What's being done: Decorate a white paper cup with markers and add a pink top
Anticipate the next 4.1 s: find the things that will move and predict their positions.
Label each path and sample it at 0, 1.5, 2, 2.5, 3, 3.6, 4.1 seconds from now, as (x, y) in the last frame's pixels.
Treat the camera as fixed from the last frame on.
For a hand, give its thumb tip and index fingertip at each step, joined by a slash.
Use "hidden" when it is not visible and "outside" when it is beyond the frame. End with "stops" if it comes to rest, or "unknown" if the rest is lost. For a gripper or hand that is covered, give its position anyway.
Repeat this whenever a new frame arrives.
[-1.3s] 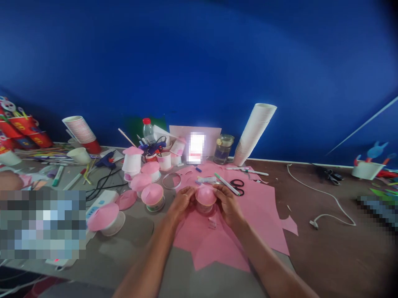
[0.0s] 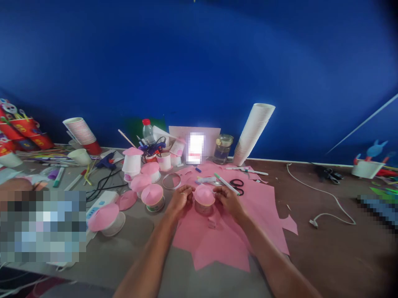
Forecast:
white paper cup with pink top: (204, 200) (206, 184) (204, 188) stops
left hand: (196, 188)/(194, 190) (204, 191)/(206, 187) (208, 197)/(209, 191) (207, 201)/(212, 187) (206, 198)/(213, 189) (205, 198)/(210, 184) (205, 196)/(210, 185)
right hand: (213, 193)/(213, 192) (212, 188)/(213, 192) (213, 189)/(215, 187) (213, 197)/(217, 179) (212, 197)/(224, 180) (213, 197)/(217, 181) (212, 199)/(213, 184)

